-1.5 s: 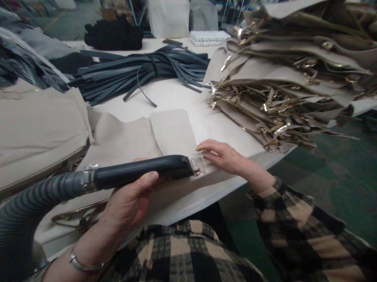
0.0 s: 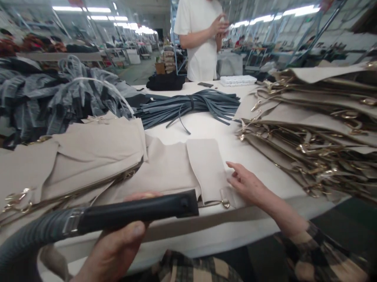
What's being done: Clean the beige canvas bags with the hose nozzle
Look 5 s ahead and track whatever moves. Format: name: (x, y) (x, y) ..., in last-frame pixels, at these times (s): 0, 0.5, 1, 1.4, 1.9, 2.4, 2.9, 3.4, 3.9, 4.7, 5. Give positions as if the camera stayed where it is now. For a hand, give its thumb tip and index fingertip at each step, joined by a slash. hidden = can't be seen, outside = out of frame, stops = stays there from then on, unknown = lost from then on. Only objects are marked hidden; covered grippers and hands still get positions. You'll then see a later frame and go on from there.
black hose nozzle: (141, 210) (152, 201) (166, 198) (167, 197) (149, 151) (170, 146) (146, 149) (120, 180) (94, 200) (107, 201) (109, 198)
beige canvas bag: (177, 171) (168, 171) (166, 168) (166, 170) (160, 186) (173, 183) (164, 181) (164, 181) (164, 181) (169, 178) (181, 194)
left hand: (141, 220)/(149, 196) (158, 206)/(157, 192) (168, 198)/(168, 188) (167, 201)/(170, 189) (152, 148)/(150, 145) (175, 143)/(171, 142) (148, 145)/(144, 144) (112, 182)/(119, 171) (78, 201)/(96, 183) (98, 196)/(114, 184) (101, 195)/(113, 184)
right hand: (228, 180)/(221, 167) (206, 189)/(206, 190) (205, 190)/(209, 187) (187, 149)/(191, 145) (197, 152)/(195, 148) (197, 151)/(196, 150) (219, 170)/(222, 156) (223, 220)/(219, 219) (236, 210)/(223, 204) (234, 201)/(233, 209) (280, 193)/(279, 198)

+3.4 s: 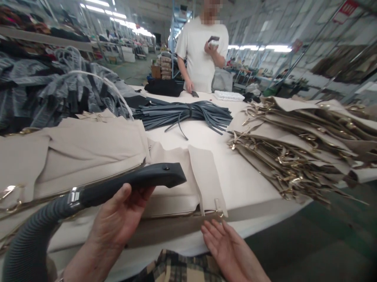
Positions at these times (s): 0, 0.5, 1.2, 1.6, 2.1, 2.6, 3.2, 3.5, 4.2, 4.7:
black hose nozzle: (135, 179) (110, 197) (119, 199) (120, 197) (121, 195) (54, 192) (103, 220) (128, 206) (131, 215) (115, 190)
beige canvas bag: (176, 188) (176, 188) (179, 179) (194, 192) (190, 194) (204, 93) (196, 173) (197, 171) (199, 171) (198, 179)
left hand: (132, 180)/(131, 171) (101, 196)/(109, 182) (115, 193)/(123, 184) (114, 193)/(122, 184) (117, 192)/(120, 179) (15, 193)/(47, 176) (104, 223)/(105, 210) (131, 209)/(128, 197) (132, 219)/(133, 206) (119, 188)/(114, 179)
right hand: (219, 219)/(215, 219) (229, 211)/(218, 205) (227, 202)/(226, 210) (264, 195)/(263, 200) (228, 171)/(227, 168) (234, 140)/(229, 108) (177, 197)/(167, 193) (175, 197)/(164, 188) (178, 198)/(164, 191) (166, 174)/(161, 176)

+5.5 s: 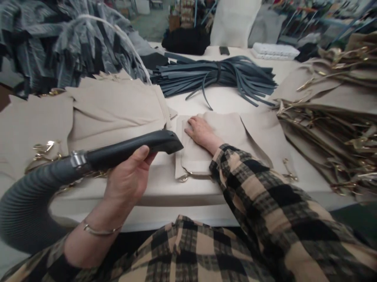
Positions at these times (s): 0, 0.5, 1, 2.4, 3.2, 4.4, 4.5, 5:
black hose nozzle: (134, 146) hidden hidden (199, 179) (216, 117) (183, 121) (201, 120) (185, 126)
beige canvas bag: (233, 141) (220, 146) (216, 141) (189, 153) (207, 171) (190, 171) stops
right hand: (186, 130)/(186, 124) (273, 164)/(272, 151) (270, 157)/(266, 168) (211, 130)/(214, 132) (225, 137)/(220, 136) (195, 159)/(198, 143) (196, 159)/(196, 145) (197, 161)/(191, 155)

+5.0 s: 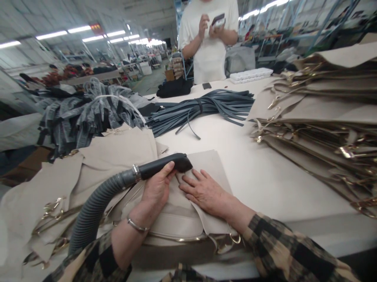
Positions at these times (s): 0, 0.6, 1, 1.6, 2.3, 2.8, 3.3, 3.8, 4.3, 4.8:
black hose nozzle: (166, 164) (165, 166) (195, 153) (170, 170) (172, 204) (217, 192) (231, 206) (217, 198) (205, 197) (195, 205)
beige canvas bag: (181, 208) (180, 208) (189, 211) (182, 200) (193, 169) (196, 167) (197, 169) (197, 168) (196, 166) (194, 169)
left hand: (174, 161)/(167, 159) (166, 159)/(165, 160) (203, 148)/(197, 151) (178, 165)/(176, 164) (188, 209)/(190, 193) (228, 196)/(224, 189) (247, 217)/(233, 197) (226, 201)/(221, 192) (215, 197)/(211, 191) (208, 206)/(199, 195)
right hand: (186, 195)/(181, 188) (184, 194)/(183, 190) (185, 194)/(182, 184) (190, 191)/(187, 185) (219, 181)/(210, 178) (223, 178)/(217, 180) (221, 178)/(214, 179) (222, 181)/(216, 182) (231, 185)/(223, 183) (231, 184)/(223, 183)

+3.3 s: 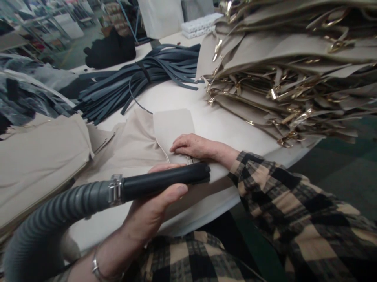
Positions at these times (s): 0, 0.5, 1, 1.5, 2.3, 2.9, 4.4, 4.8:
black hose nozzle: (166, 179) (146, 177) (139, 179) (127, 191) (113, 189) (137, 191) (69, 226) (45, 239)
beige canvas bag: (146, 149) (146, 148) (144, 147) (144, 150) (139, 150) (139, 151) (137, 158) (132, 162)
left hand: (179, 185)/(174, 168) (153, 177)/(156, 168) (149, 175)/(149, 170) (140, 188)/(135, 178) (123, 183)/(122, 177) (146, 185)/(146, 176) (53, 233)/(83, 208) (22, 244)/(54, 222)
right hand: (176, 151)/(170, 154) (177, 154)/(171, 157) (186, 155)/(177, 156) (186, 155)/(178, 155) (188, 167)/(189, 173) (190, 157)/(194, 162) (188, 163)/(193, 166) (165, 184)/(172, 176)

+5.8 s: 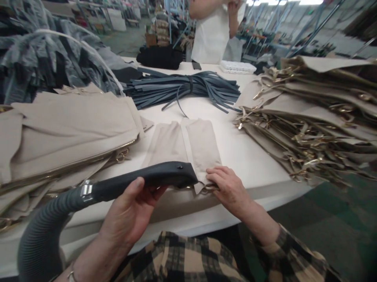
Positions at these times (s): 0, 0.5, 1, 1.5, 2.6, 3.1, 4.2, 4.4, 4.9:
black hose nozzle: (144, 178) (156, 182) (145, 166) (162, 126) (81, 176) (69, 193) (70, 210) (78, 183) (122, 179)
beige canvas bag: (184, 151) (183, 154) (184, 151) (185, 162) (184, 154) (197, 156) (188, 159) (186, 160) (182, 150)
left hand: (146, 175)/(147, 172) (167, 180)/(165, 173) (146, 167)/(145, 159) (170, 120)/(163, 122) (82, 173)/(90, 165) (68, 189)/(80, 179) (39, 220)/(76, 189) (68, 182)/(92, 165) (124, 180)/(124, 175)
right hand: (215, 185)/(205, 181) (216, 188)/(206, 185) (199, 156)/(196, 152) (190, 154)/(187, 143) (211, 198)/(205, 187) (226, 189)/(215, 170) (199, 147)/(197, 151) (195, 145)/(193, 150) (193, 146)/(176, 151)

